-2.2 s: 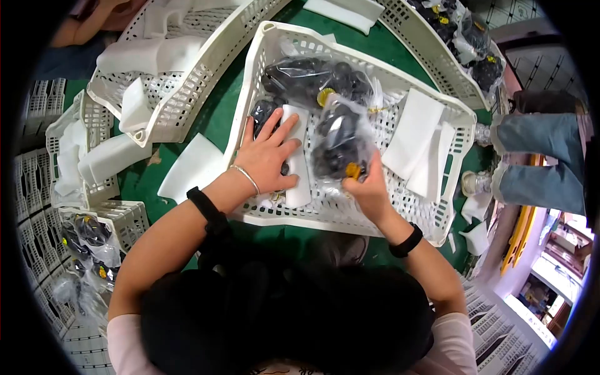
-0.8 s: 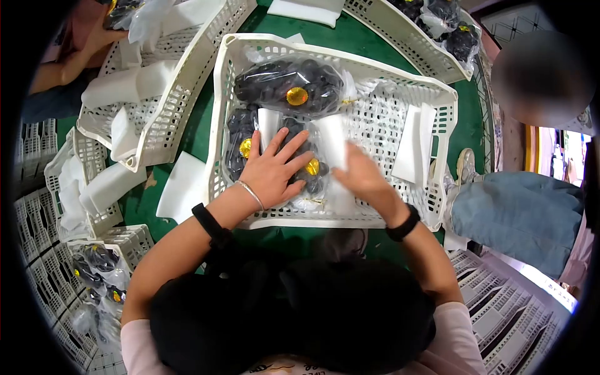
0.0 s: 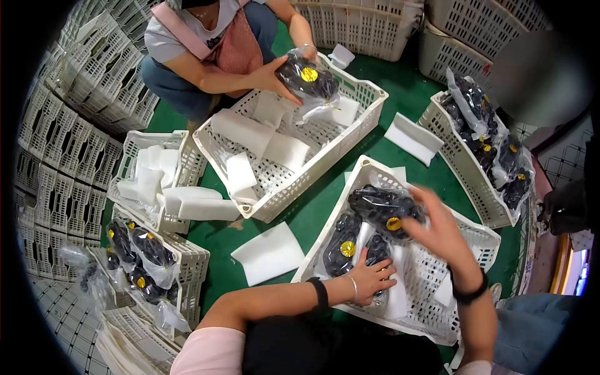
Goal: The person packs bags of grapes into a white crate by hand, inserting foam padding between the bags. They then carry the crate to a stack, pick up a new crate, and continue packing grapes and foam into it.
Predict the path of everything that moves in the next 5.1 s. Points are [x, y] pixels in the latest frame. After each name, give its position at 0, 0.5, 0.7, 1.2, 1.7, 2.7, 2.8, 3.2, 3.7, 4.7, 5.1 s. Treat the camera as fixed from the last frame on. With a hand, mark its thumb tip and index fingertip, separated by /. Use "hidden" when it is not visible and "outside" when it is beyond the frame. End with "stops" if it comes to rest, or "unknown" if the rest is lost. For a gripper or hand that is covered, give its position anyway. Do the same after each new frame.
bag of dark grapes with gold sticker: [307, 80] [307, 80] [313, 99] [292, 124] [455, 221] [415, 281] [415, 280] [414, 282] [414, 281] [434, 251] [419, 253]
left hand: [366, 300]/[393, 281] [367, 297]/[392, 282] [368, 296]/[391, 282] [366, 296]/[390, 283] [367, 296]/[393, 280] [381, 306]/[399, 292] [381, 305]/[399, 292] [380, 305]/[398, 292] [381, 306]/[399, 293] [433, 282]/[432, 236] [414, 294]/[414, 238]
right hand: [406, 227]/[412, 192] [315, 111]/[349, 76] [332, 94]/[341, 85] [316, 109]/[293, 111] [476, 253]/[463, 239] [427, 280]/[427, 276] [425, 271]/[425, 273] [424, 273]/[427, 274] [425, 304]/[429, 304] [435, 296]/[459, 253] [437, 279]/[447, 266]

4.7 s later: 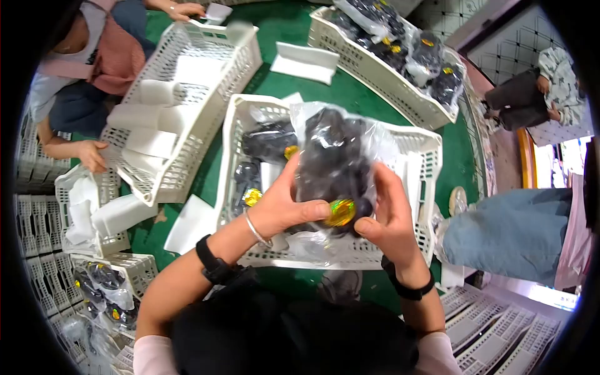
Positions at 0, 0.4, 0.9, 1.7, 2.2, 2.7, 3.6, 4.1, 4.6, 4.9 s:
bag of dark grapes with gold sticker: [335, 169] [308, 177] [308, 174] [289, 165] [287, 167] [302, 179] [386, 198] [370, 198] [347, 192] [350, 195]
white foam sheet: hidden hidden hidden hidden hidden hidden [339, 208] [335, 210] [319, 193] [325, 192]
left hand: [330, 210]/[325, 151] [311, 232]/[294, 160] [312, 213]/[295, 159] [298, 193]/[283, 155] [306, 207]/[278, 158] [309, 211]/[286, 157] [336, 229]/[342, 215] [333, 206]/[343, 187] [322, 226]/[330, 198] [324, 236]/[333, 214]
right hand: [350, 226]/[372, 162] [335, 204]/[343, 182] [340, 187]/[365, 145] [302, 172]/[308, 140] [306, 166]/[317, 137] [337, 156]/[354, 112] [398, 217]/[400, 188] [380, 224]/[380, 194] [350, 219]/[358, 187] [358, 247]/[372, 207]

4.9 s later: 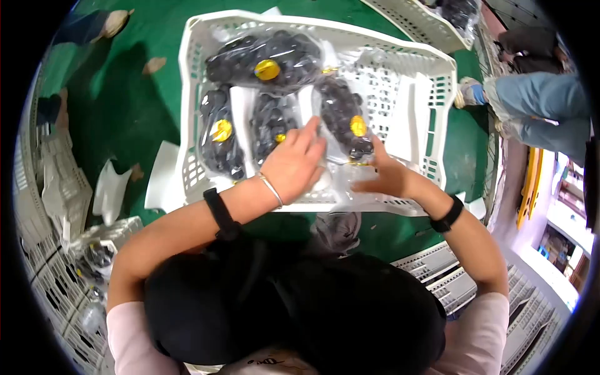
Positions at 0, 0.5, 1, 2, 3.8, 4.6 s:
white foam sheet: [314, 117] [325, 115] [314, 133] stops
white foam sheet: [164, 176] [164, 176] [164, 176] [169, 175] [103, 143] [291, 65]
white foam sheet: [111, 190] [111, 190] [111, 190] [111, 190] [92, 188] [133, 67]
left hand: [314, 171]/[323, 144] [327, 181]/[327, 167] [286, 179]/[294, 158] [183, 205]/[160, 174] [65, 145]/[69, 129] [121, 113]/[121, 95]
right hand: [356, 184]/[372, 135] [337, 173]/[358, 134] [408, 125]/[404, 98] [428, 154]/[436, 127] [97, 156]/[99, 117] [263, 151]/[278, 74]

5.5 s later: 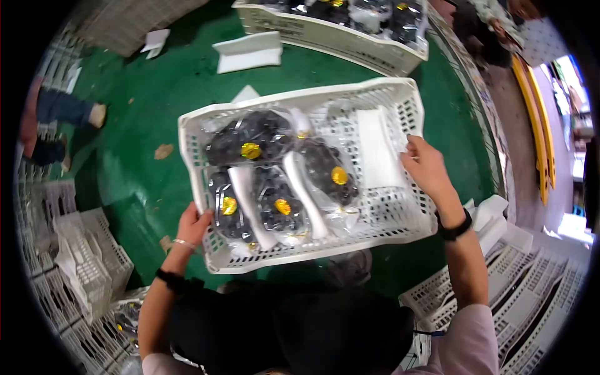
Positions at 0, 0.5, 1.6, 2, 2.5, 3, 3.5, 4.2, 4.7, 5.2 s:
bag of dark grapes with gold sticker: hidden hidden [104, 114] [104, 114] [104, 114] [104, 114] [120, 108] [113, 115] [114, 96] [289, 92]
white foam sheet: [380, 148] [394, 147] hidden hidden hidden hidden hidden hidden hidden hidden
white plastic crate: [307, 176] [308, 167] [295, 165] stops
left hand: [209, 211]/[206, 206] [213, 213]/[207, 209] [94, 216]/[89, 209] [94, 205]/[90, 202] [97, 201]/[95, 198] [97, 237]/[95, 231] [102, 238]/[88, 233] [101, 240]/[89, 235] [102, 235]/[93, 230] [128, 236]/[119, 215]
right hand: [402, 161]/[415, 139] [394, 152]/[391, 127] [447, 142]/[450, 127] [375, 153]/[372, 131] [356, 177]/[351, 158] [171, 101]/[166, 86] [119, 77]/[118, 69] [98, 131]/[97, 127] [94, 69]/[95, 68] [241, 19]/[256, 21]

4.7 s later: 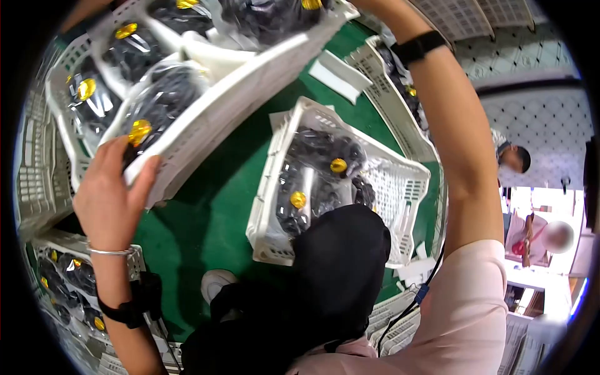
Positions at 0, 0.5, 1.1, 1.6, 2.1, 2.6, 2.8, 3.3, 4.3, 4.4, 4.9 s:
bag of dark grapes with gold sticker: [272, 14] [408, 155] [375, 172] [389, 181] stops
bag of dark grapes with gold sticker: [159, 108] [159, 108] [159, 108] [159, 108] [137, 130] [75, 124] [72, 177] [292, 221] [351, 208] [351, 209] [310, 201]
left hand: [148, 159]/[123, 139] [280, 198]/[284, 164] [328, 214]/[330, 196] [210, 180]/[208, 153] [153, 190]/[137, 166] [154, 227]/[162, 170] [70, 266]/[127, 133] [291, 253]/[297, 191] [344, 243]/[332, 187] [344, 243]/[332, 187] [312, 195]/[321, 187]
right hand: outside [469, 148]/[465, 148] [396, 182]/[405, 165] [395, 179]/[399, 154] [170, 107]/[162, 98] [78, 57]/[73, 50] [148, 353]/outside [351, 230]/[353, 205] [381, 217]/[396, 203] [381, 217]/[395, 204] [345, 228]/[336, 204]

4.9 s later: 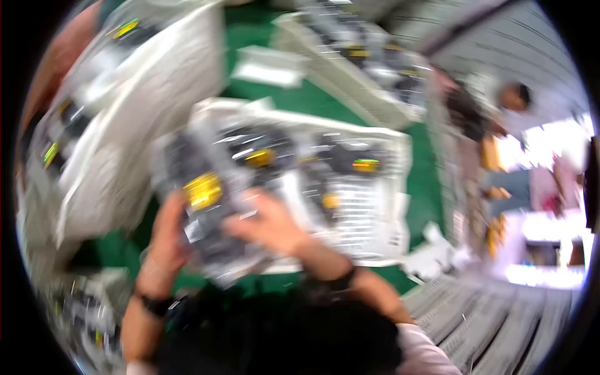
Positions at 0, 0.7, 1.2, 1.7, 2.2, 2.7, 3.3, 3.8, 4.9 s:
bag of dark grapes with gold sticker: [202, 202] [206, 188] [271, 188] [279, 189] [384, 194] [245, 208] [79, 343] [102, 332] hidden
left hand: [178, 194]/[206, 184] [170, 203]/[191, 179] [220, 211]/[226, 197] [238, 229]/[235, 213] [252, 225]/[254, 208] [252, 202]/[257, 143] unknown
right hand: [229, 225]/[228, 200] [244, 224]/[250, 207] [306, 167]/[264, 165] [304, 172]/[267, 177] [405, 195]/[383, 188] [312, 224]/[296, 169] [207, 184]/[206, 160] [208, 205]/[199, 188] [139, 34]/[141, 22]

